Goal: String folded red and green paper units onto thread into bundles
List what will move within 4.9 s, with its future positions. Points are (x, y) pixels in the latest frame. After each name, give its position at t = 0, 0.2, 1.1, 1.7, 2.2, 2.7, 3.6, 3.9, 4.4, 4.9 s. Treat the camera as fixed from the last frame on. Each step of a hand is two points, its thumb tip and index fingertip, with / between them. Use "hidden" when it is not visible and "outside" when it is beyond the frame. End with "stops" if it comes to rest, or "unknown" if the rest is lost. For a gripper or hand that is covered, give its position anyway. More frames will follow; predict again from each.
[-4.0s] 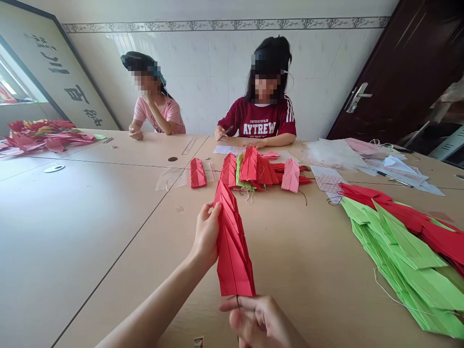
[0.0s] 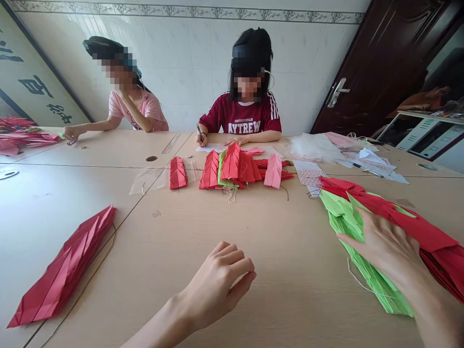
green folded paper units on dark thread: (360, 213) (364, 226) (280, 271) (270, 244) (270, 244) (270, 244) (248, 262) (252, 257) (248, 267) (251, 258)
left hand: (251, 271)/(248, 286) (248, 267)/(247, 281) (238, 258)/(246, 259) (252, 263)/(248, 264) (252, 262)/(248, 267) (242, 264)/(243, 271) (240, 262)/(237, 251) (253, 301)/(243, 248) (219, 273)/(236, 241) (214, 277)/(228, 251)
right hand: (336, 224)/(353, 208) (348, 232)/(364, 211) (269, 254)/(274, 225) (268, 276)/(248, 266) (268, 282)/(248, 269) (297, 250)/(295, 252) (283, 310)/(271, 312) (276, 270)/(260, 240) (266, 283)/(255, 256) (273, 266)/(263, 245)

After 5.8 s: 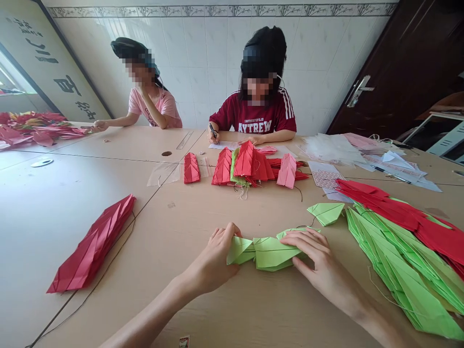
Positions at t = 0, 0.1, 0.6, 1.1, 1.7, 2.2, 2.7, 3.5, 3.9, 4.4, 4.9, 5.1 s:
left hand: (233, 267)/(240, 246) (233, 267)/(241, 247) (237, 265)/(243, 247) (240, 264)/(241, 245) (235, 264)/(236, 246) (239, 268)/(238, 250) (237, 268)/(240, 246) (236, 268)/(251, 246) (224, 258)/(229, 242) (229, 241)/(220, 237) (226, 227)/(226, 228) (220, 223)/(228, 228)
right hand: (296, 253)/(279, 244) (294, 255)/(277, 242) (279, 267)/(270, 249) (283, 265)/(271, 241) (276, 268)/(267, 248) (275, 271)/(265, 250) (277, 265)/(268, 250) (293, 263)/(283, 237) (291, 266)/(287, 256) (292, 265)/(281, 240) (289, 264)/(281, 237) (287, 264)/(281, 237)

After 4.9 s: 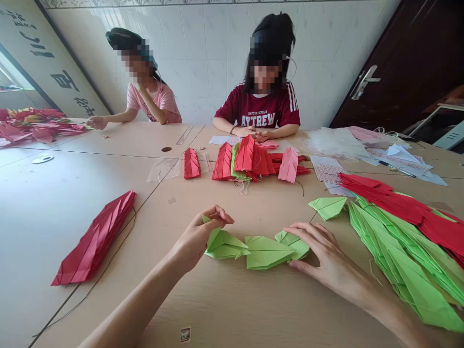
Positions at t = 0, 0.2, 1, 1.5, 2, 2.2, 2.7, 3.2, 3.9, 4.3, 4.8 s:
green folded paper units on dark thread: (258, 249) (257, 246) (253, 245) (254, 244) (250, 244) (249, 242) (248, 243) (254, 247) (240, 238) (238, 238) (250, 238)
left hand: (226, 221)/(226, 222) (220, 218)/(228, 223) (253, 262)/(249, 239) (248, 262)/(242, 235) (245, 259)/(243, 236) (244, 258)/(241, 236) (236, 255)/(250, 230) (258, 269)/(263, 231) (237, 249)/(242, 235) (234, 248)/(242, 230) (251, 252)/(259, 226)
right hand: (290, 258)/(282, 232) (287, 258)/(282, 231) (280, 260)/(277, 232) (285, 257)/(283, 229) (286, 255)/(283, 227) (281, 260)/(278, 230) (303, 263)/(291, 231) (287, 261)/(281, 246) (297, 233)/(298, 249) (292, 229)/(290, 242) (301, 240)/(292, 230)

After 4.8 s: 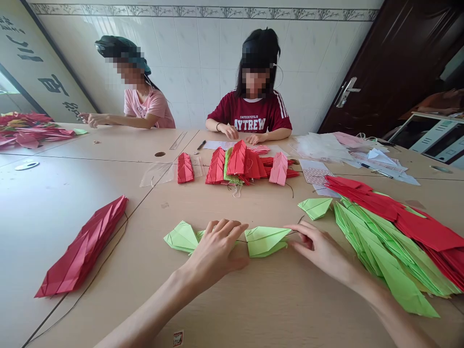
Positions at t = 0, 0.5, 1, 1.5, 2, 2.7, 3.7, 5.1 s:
green folded paper units on dark thread: (243, 240) (234, 242) (231, 241) (228, 241) (222, 240) (225, 241) (215, 243) (230, 244)
single green folded paper unit: (315, 207) (315, 207) (314, 207) (304, 213) stops
left hand: (243, 254)/(251, 227) (247, 261)/(252, 232) (239, 256)/(246, 232) (231, 254)/(240, 233) (222, 259)/(231, 228) (232, 259)/(238, 233) (175, 249)/(194, 232) (197, 251)/(198, 233)
right hand: (291, 240)/(283, 231) (283, 237)/(277, 243) (318, 223)/(307, 208) (307, 227)/(295, 215) (274, 250)/(267, 247) (281, 240)/(283, 248) (259, 257)/(247, 243) (231, 260)/(228, 250)

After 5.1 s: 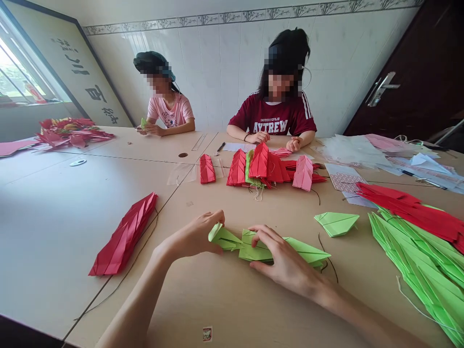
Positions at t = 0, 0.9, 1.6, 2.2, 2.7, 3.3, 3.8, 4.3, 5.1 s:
green folded paper units on dark thread: (255, 246) (257, 246) (257, 247) (258, 247) (261, 248) (257, 246) (255, 245) (249, 243) (243, 240)
left hand: (222, 249)/(222, 232) (224, 248)/(222, 233) (229, 250)/(226, 233) (231, 251)/(227, 235) (234, 255)/(233, 235) (236, 262)/(235, 237) (242, 263)/(246, 234) (235, 254)/(242, 232) (223, 251)/(229, 229)
right hand: (255, 262)/(253, 252) (265, 259)/(259, 251) (262, 261)/(255, 254) (259, 258)/(253, 252) (254, 257)/(248, 250) (254, 268)/(243, 232) (260, 257)/(247, 231) (274, 256)/(254, 232) (276, 248)/(274, 256)

